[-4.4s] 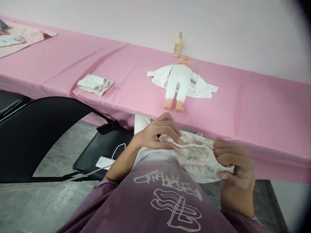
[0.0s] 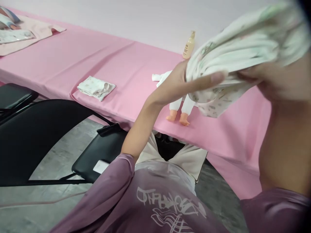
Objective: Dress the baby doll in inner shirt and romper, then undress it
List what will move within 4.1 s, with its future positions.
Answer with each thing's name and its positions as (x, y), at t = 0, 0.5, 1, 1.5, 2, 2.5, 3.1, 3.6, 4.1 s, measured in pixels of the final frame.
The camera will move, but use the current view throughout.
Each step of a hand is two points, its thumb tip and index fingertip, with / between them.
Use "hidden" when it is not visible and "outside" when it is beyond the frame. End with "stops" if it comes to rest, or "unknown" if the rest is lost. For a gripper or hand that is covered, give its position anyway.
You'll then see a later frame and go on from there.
white patterned baby pants: (238, 58) (186, 112) (181, 114) (180, 115) (177, 115) (178, 114) (184, 110) (185, 114) (188, 116)
left hand: (219, 77)/(216, 73) (176, 106)/(176, 108) (171, 111)/(171, 110) (170, 115)/(169, 114) (167, 115)/(166, 116) (169, 112)/(170, 108) (172, 105)/(172, 104) (169, 113)/(170, 103) (191, 109)/(187, 105)
right hand: (225, 74)/(224, 51) (185, 108)/(189, 111) (182, 110)/(185, 111) (180, 113)/(183, 115) (176, 116)/(179, 115) (175, 116)/(181, 107) (181, 111)/(184, 106) (196, 105)/(194, 110) (199, 106)/(199, 106)

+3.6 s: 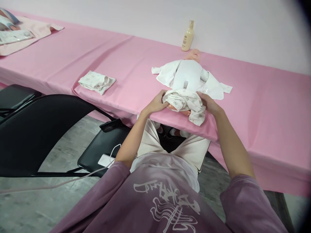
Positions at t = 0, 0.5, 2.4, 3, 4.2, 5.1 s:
left hand: (169, 103)/(170, 94) (191, 97)/(187, 94) (198, 92)/(194, 94) (194, 94)/(193, 93) (193, 101)/(195, 96) (194, 98)/(194, 96)
right hand: (196, 93)/(194, 99) (199, 93)/(200, 95) (191, 105)/(188, 101) (192, 103)/(188, 102) (197, 96)/(189, 94) (194, 98)/(188, 97)

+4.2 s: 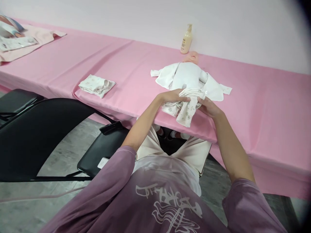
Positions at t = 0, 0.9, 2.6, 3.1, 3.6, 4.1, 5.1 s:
white patterned baby pants: (186, 106) (186, 104) (185, 103) (185, 102) (188, 104) (188, 110) (188, 111)
left hand: (192, 102)/(195, 97) (193, 100)/(193, 98) (186, 109)/(190, 103) (192, 104)/(192, 99) (186, 103)/(189, 98) (180, 107)/(186, 103) (184, 113)/(187, 102)
right hand: (196, 98)/(188, 96) (194, 100)/(187, 99) (197, 101)/(188, 100) (189, 99)/(189, 95) (188, 103)/(192, 98) (188, 112)/(191, 110) (191, 113)/(193, 112)

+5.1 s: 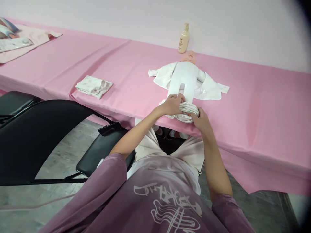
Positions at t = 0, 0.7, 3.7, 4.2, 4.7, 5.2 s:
white patterned baby pants: (186, 111) (183, 102) (180, 89) (181, 86) (182, 87) (181, 90)
left hand: (183, 113)/(184, 102) (180, 101)/(182, 97) (174, 69)/(171, 75) (175, 64)/(177, 69) (179, 62)/(176, 66) (177, 63)/(175, 67)
right hand: (189, 112)/(191, 111) (189, 106)/(191, 99) unknown

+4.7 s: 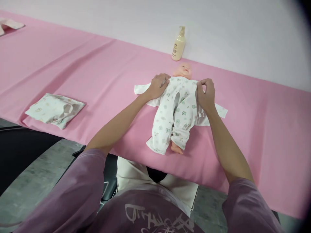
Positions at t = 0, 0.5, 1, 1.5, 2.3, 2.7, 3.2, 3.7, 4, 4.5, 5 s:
white patterned baby pants: (176, 110) (175, 110) (174, 111) (174, 118) (175, 119) (173, 121) (175, 125) (177, 118) stops
left hand: (172, 80)/(168, 84) (170, 78)/(168, 82) (159, 104)/(156, 103) (153, 145)/(155, 137) (154, 143)/(154, 139) (153, 143)/(153, 139) (161, 149)/(162, 142) (166, 147)/(171, 141) (168, 148)/(172, 143) (169, 139)/(172, 136) (170, 143)/(171, 142)

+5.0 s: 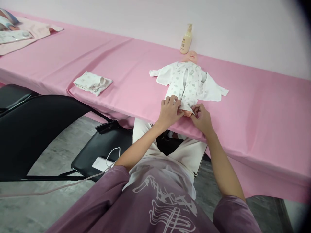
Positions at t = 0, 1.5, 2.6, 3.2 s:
left hand: (178, 110)/(179, 108) (176, 116)/(179, 112) (177, 116)/(179, 114) (181, 91)/(178, 91)
right hand: (190, 115)/(193, 110) (190, 119)/(191, 113) (191, 119)/(197, 119) (202, 91)/(206, 91)

